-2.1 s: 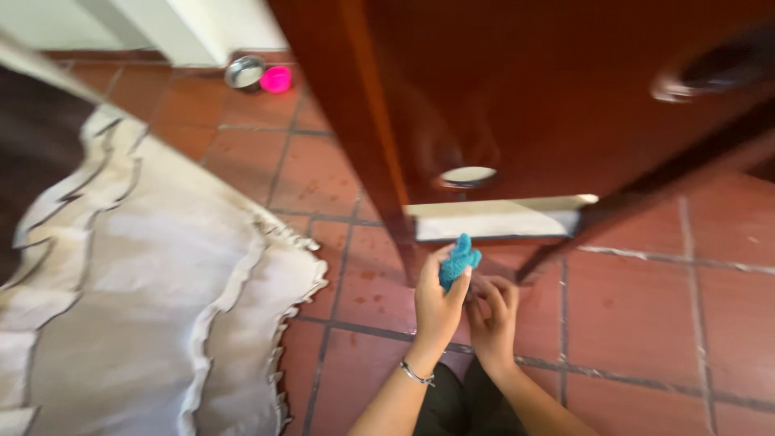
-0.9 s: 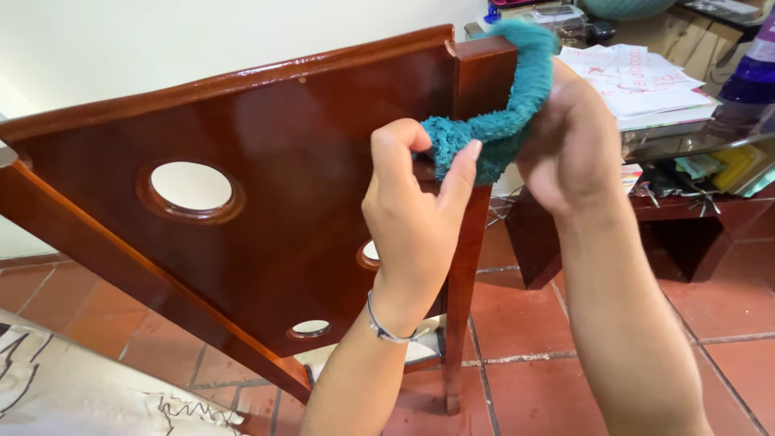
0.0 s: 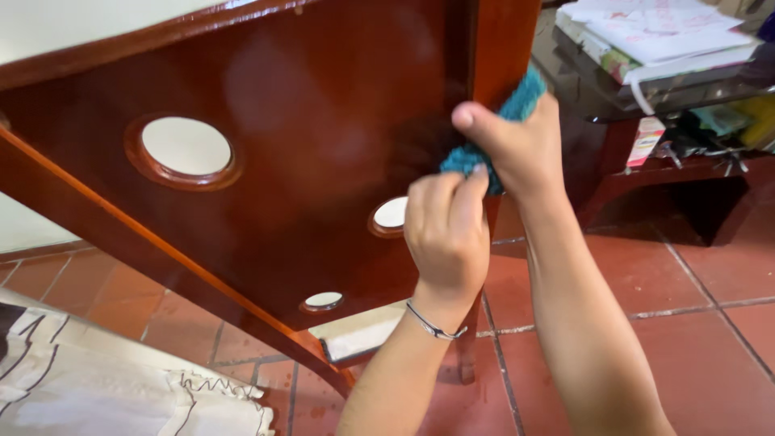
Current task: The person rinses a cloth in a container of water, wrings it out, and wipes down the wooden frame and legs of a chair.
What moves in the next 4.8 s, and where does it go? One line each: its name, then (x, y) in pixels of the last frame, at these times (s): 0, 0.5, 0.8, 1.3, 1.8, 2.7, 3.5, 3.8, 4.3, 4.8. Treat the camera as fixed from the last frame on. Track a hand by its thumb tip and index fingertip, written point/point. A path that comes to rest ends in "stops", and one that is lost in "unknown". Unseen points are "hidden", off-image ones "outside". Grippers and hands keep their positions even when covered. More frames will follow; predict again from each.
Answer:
teal cloth: (484, 155) (488, 234) (494, 268) (492, 303) (469, 320) (440, 317) (326, 367) (256, 343) (272, 347) (296, 361)
left hand: (473, 178)/(480, 165) (469, 264)/(474, 262) (477, 294)/(479, 295) (455, 308)/(455, 305) (464, 325)/(455, 303) (435, 325)/(433, 327) (309, 392)/(298, 377) (231, 351)/(213, 341) (226, 345)/(252, 309) (269, 361)/(279, 334)
right hand: (454, 107)/(473, 81) (462, 244)/(475, 179) (474, 280)/(485, 220) (558, 292)/(498, 258) (488, 319)/(481, 282) (450, 317)/(451, 307) (362, 361)/(364, 332) (290, 353)/(302, 322) (275, 349)/(289, 320) (305, 360)/(307, 332)

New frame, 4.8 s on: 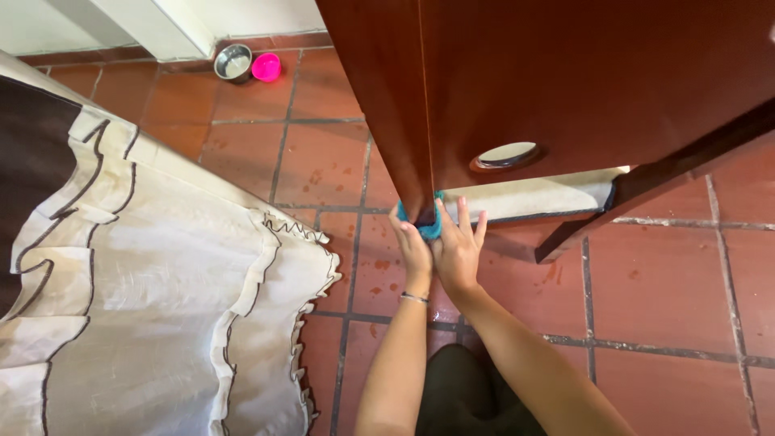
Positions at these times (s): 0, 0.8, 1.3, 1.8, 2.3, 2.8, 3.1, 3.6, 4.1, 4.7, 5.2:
teal cloth: (425, 229) (566, 246) (468, 242) (515, 232) (430, 244) (424, 256) (435, 271) (541, 291) (586, 273) (557, 238) (578, 240)
left hand: (401, 223)/(404, 198) (441, 255)/(436, 243) (404, 245)/(389, 222) (374, 244)/(397, 225) (374, 247)/(395, 228) (384, 257)/(400, 235) (422, 268)/(431, 257) (531, 282)/(529, 269) (553, 261)/(552, 257) (529, 253)/(513, 244) (543, 277)/(537, 259)
right hand: (434, 230)/(441, 201) (573, 255)/(582, 248) (465, 245)/(472, 237) (510, 230)/(528, 220) (420, 252)/(425, 250) (430, 251)/(430, 248) (447, 266)/(443, 260) (578, 295)/(576, 288) (632, 266)/(646, 261) (595, 257)/(595, 226) (614, 271)/(605, 237)

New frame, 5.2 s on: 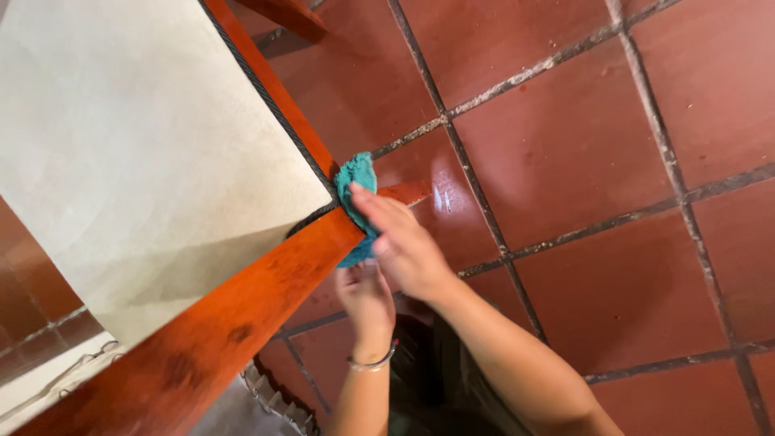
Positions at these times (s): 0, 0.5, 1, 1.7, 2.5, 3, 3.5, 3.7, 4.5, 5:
teal cloth: (356, 203) (384, 216) (382, 194) (412, 216) (384, 219) (405, 210) (388, 206) (376, 222) (417, 232) (345, 341)
left hand: (368, 255)/(355, 235) (395, 228)/(394, 211) (398, 206)/(400, 205) (423, 221)/(420, 207) (399, 242)/(398, 240) (418, 217)/(417, 218) (399, 222)/(400, 220) (397, 232)/(391, 218) (427, 244)/(417, 230) (360, 360)/(320, 344)
right hand: (373, 247)/(359, 195) (375, 254)/(380, 182) (372, 236)/(390, 154) (404, 239)/(418, 192) (388, 249)/(402, 212) (415, 216)/(417, 204) (403, 220)/(406, 208) (385, 241)/(393, 205) (425, 230)/(434, 213) (355, 332)/(353, 307)

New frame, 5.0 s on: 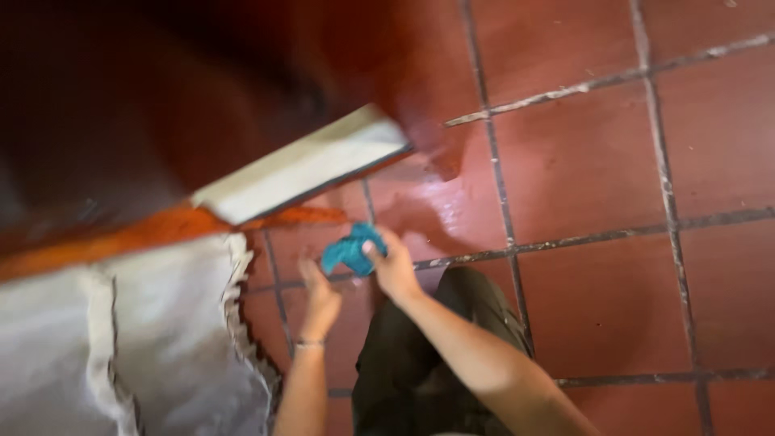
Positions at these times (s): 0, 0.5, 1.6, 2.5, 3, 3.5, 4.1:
teal cloth: (352, 251) (356, 166) (332, 246) (364, 174) (370, 180) (376, 180) (399, 185)
wooden chair with white seat: (272, 139) (310, 111) (118, 155) (118, 155) (118, 155) (198, 122) (251, 83)
left hand: (356, 277)/(325, 253) (256, 188)/(234, 170) (323, 267)/(324, 244) (357, 190)/(340, 165) (372, 193)/(359, 162) (396, 180)/(375, 170) (418, 183)/(390, 169)
right hand: (364, 245)/(366, 225) (359, 155)/(401, 126) (345, 247)/(343, 207) (378, 195)/(389, 164) (397, 176)/(401, 156) (392, 156)/(402, 135) (424, 151)/(421, 144)

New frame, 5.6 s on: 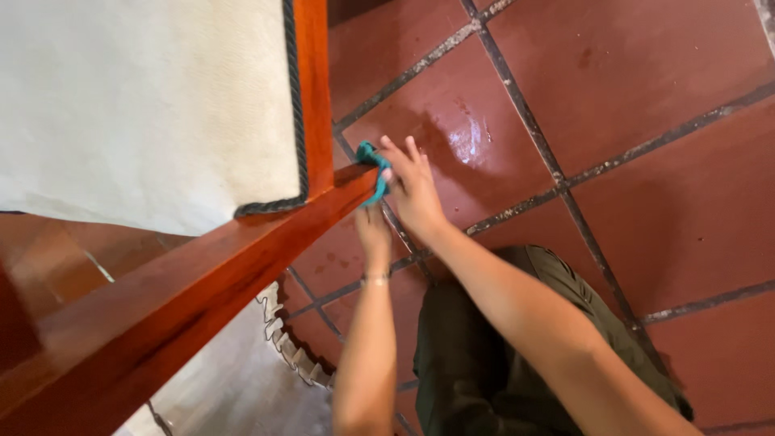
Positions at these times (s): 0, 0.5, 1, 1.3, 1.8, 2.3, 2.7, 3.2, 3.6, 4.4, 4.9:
teal cloth: (377, 173) (365, 184) (356, 207) (355, 211) (406, 184) (415, 180) (373, 228) (412, 188) (406, 201) (303, 257) (331, 200)
wooden chair with white seat: (194, 157) (194, 157) (194, 157) (194, 157) (194, 157) (194, 157) (194, 157) (194, 157) (194, 157) (194, 157) (182, 106)
left hand: (379, 196)/(378, 185) (353, 215)/(364, 210) (349, 218)/(345, 200) (351, 219)/(350, 209) (403, 207)/(398, 195) (404, 200)/(399, 189) (382, 242)/(373, 229) (399, 217)/(396, 205) (389, 222)/(388, 212) (276, 261)/(269, 248) (301, 183)/(309, 167)
right hand: (381, 172)/(377, 155) (367, 210)/(367, 177) (348, 218)/(354, 156) (356, 213)/(348, 179) (411, 185)/(402, 170) (432, 185)/(419, 165) (393, 237)/(382, 205) (420, 195)/(412, 173) (418, 212)/(409, 183) (309, 294)/(348, 229) (316, 221)/(344, 160)

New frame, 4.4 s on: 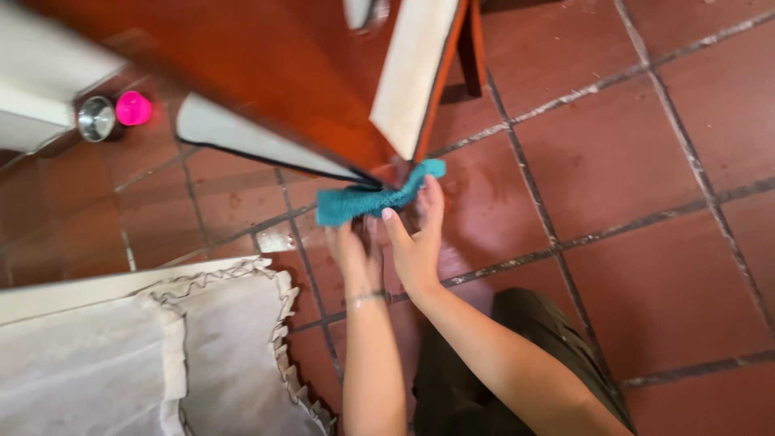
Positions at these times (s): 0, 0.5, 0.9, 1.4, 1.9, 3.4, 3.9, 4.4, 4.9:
teal cloth: (378, 199) (375, 187) (415, 196) (457, 185) (445, 206) (377, 211) (433, 202) (454, 170) (439, 134)
wooden chair with white seat: (345, 91) (324, 91) (338, 111) (332, 130) (318, 136) (318, 136) (348, 145) (353, 128) (334, 119)
left hand: (349, 206)/(345, 196) (356, 170)/(364, 160) (401, 182)/(400, 179) (437, 167)/(439, 169) (440, 195)/(437, 186) (282, 249)/(305, 230) (301, 224)/(314, 213) (338, 220)/(350, 211) (356, 187)/(362, 175)
right hand: (389, 211)/(421, 176) (395, 175)/(420, 141) (459, 151)/(469, 125) (504, 104)/(500, 88) (452, 205)/(456, 195) (383, 201)/(395, 195) (438, 195)/(449, 190) (463, 143)/(471, 134) (439, 114)/(446, 107)

